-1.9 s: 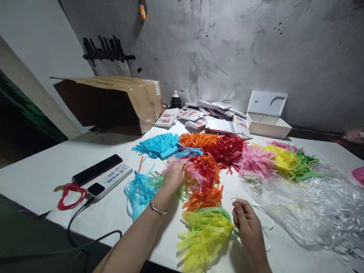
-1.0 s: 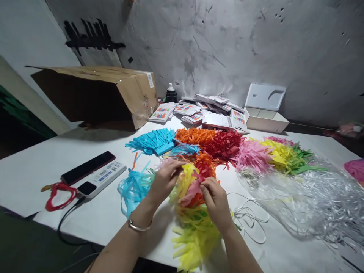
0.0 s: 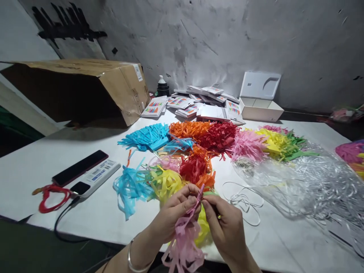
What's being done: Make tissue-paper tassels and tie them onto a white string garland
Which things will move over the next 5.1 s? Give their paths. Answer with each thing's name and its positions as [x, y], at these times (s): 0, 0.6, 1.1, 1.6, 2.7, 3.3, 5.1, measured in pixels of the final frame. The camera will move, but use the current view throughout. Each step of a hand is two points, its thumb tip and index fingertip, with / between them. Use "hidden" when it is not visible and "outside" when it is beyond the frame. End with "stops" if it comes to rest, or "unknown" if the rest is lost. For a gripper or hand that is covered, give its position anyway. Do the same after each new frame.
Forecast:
white string with needle: [241, 200] [241, 200] [241, 200] [242, 200] [250, 198] [248, 195] [242, 197]
pink tissue tassel: [185, 241] [181, 238] [181, 235] [181, 245] [193, 235] [194, 243] [192, 252]
yellow tissue tassel: [201, 226] [200, 222] [196, 231] [193, 239] [210, 209] [214, 211] hidden
red tissue tassel: [192, 168] [192, 168] [192, 168] [192, 168] [200, 174] [202, 194] [193, 229]
left hand: [196, 199]/[198, 197] [199, 199]/[199, 201] [202, 205]/[203, 209] [204, 209]/[208, 214] [198, 205]/[206, 208] [198, 215]/[202, 226] [200, 204]/[201, 204]
right hand: [205, 205]/[197, 206] [209, 206]/[201, 206] [206, 204]/[207, 193] [206, 203]/[202, 202] [226, 198]/[222, 202] [217, 194]/[215, 201] [210, 211]/[203, 214]

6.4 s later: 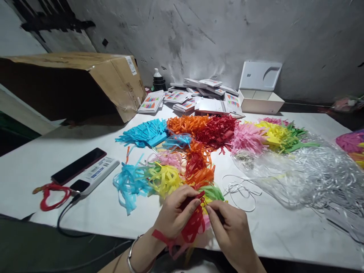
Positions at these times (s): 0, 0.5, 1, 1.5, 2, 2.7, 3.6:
white string with needle: [239, 190] [239, 190] [240, 190] [240, 189] [240, 190] [240, 192] [223, 193]
pink tissue tassel: [202, 226] [199, 233] [187, 246] [198, 230] [188, 231] [187, 230] [236, 212]
yellow tissue tassel: [206, 208] [206, 206] [208, 203] [208, 202] [209, 206] [218, 215] [260, 190]
green tissue tassel: [213, 193] [212, 193] [211, 191] [210, 190] [207, 192] [212, 195] [264, 184]
red tissue tassel: [192, 224] [194, 225] [195, 226] [192, 230] [185, 225] [183, 216] [254, 189]
left hand: [197, 200]/[200, 198] [197, 202]/[203, 199] [198, 203]/[203, 202] [201, 208]/[207, 207] [208, 210]/[214, 210] [216, 214]/[222, 213] [185, 188]/[190, 191]
right hand: [210, 208]/[203, 214] [209, 207]/[205, 217] [204, 206]/[203, 199] [203, 208]/[201, 200] [213, 199]/[209, 205] [271, 184]/[269, 191] [234, 201]/[230, 202]

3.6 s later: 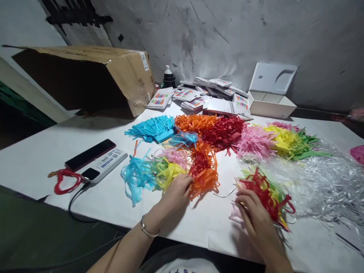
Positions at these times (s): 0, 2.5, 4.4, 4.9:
pink tissue tassel: [242, 215] [258, 214] stops
green tissue tassel: [273, 190] [285, 199] stops
red tissue tassel: [262, 193] [250, 191] stops
orange tissue tassel: [203, 180] [195, 183] hidden [200, 211]
blue tissue tassel: [184, 139] [184, 139] hidden [213, 192]
left hand: [189, 186]/[194, 189] [186, 186]/[181, 181] unknown
right hand: [240, 204]/[235, 204] [227, 204]/[221, 203] [223, 206]/[219, 206] [234, 206]/[228, 202]

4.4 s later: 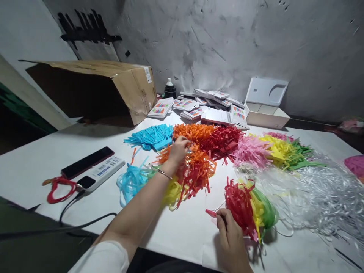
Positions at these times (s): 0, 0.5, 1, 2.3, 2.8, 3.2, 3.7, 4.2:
white string with needle: [222, 206] [222, 209] [222, 209] [223, 208] [223, 208] [205, 194] [213, 201] [210, 209]
orange tissue tassel: hidden [193, 220] [192, 241] [191, 231] [190, 234] [184, 216] [186, 238] [188, 237]
blue tissue tassel: hidden [208, 202] [209, 212] [205, 200] [204, 197] [227, 200] [230, 197] [230, 197]
right hand: [219, 217]/[215, 218] [229, 217]/[224, 213] [221, 220]/[216, 220] [218, 215]/[219, 214] [215, 217]/[213, 221] [246, 210]/[242, 209] [219, 212]/[213, 214] [215, 217]/[208, 219]

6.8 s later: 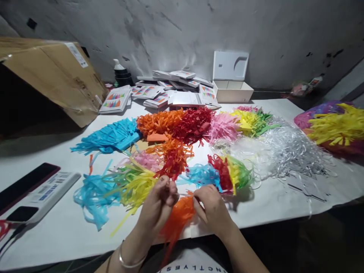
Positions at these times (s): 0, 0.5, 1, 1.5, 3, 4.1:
white string with needle: [185, 191] [179, 174] [178, 175] [172, 187] [186, 184] [182, 184]
yellow tissue tassel: [233, 171] [248, 157] [290, 156] hidden hidden hidden
green tissue tassel: [243, 174] [257, 157] hidden hidden hidden hidden
red tissue tassel: [221, 171] [237, 159] [280, 172] [267, 174] stops
orange tissue tassel: [179, 218] [226, 191] [228, 188] [222, 181] stops
blue tissue tassel: [202, 176] [227, 167] [268, 160] [240, 175] stops
blue tissue tassel: [95, 195] [95, 195] [95, 195] [95, 195] [62, 202] [73, 210]
green tissue tassel: [126, 176] [126, 176] [126, 176] [126, 176] [126, 176] [133, 187]
left hand: [170, 180]/[166, 190] [129, 166]/[117, 174] [70, 168]/[60, 182] [169, 188]/[172, 184] [31, 182]/[34, 175] [134, 185]/[142, 177]
right hand: [196, 197]/[193, 201] [246, 172]/[238, 169] [287, 161]/[278, 155] [172, 196]/[167, 192] [172, 196]/[174, 195] [163, 198]/[161, 200]

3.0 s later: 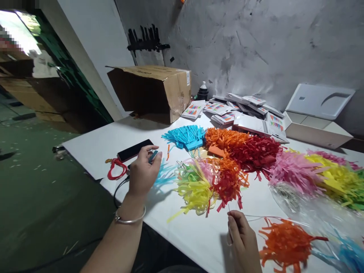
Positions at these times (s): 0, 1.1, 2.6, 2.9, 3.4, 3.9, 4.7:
white string with needle: [245, 215] [250, 217] [258, 234] [255, 234] [255, 233] [255, 232] [252, 240]
blue tissue tassel: [161, 173] [171, 186] [176, 199] stops
green tissue tassel: [189, 178] [209, 191] [221, 251] [221, 250] [222, 248] [223, 233] [222, 232]
left hand: [159, 154]/[159, 149] [208, 189]/[216, 186] [240, 224]/[235, 221] [239, 225]/[236, 223] [240, 224]/[237, 223] [239, 226]/[236, 225] [241, 237]/[244, 241]
right hand: [229, 219]/[226, 217] [229, 219]/[222, 218] [253, 247]/[246, 244] [255, 247]/[246, 247] [257, 248]/[248, 248] [254, 245]/[246, 249] [246, 241]/[241, 231]

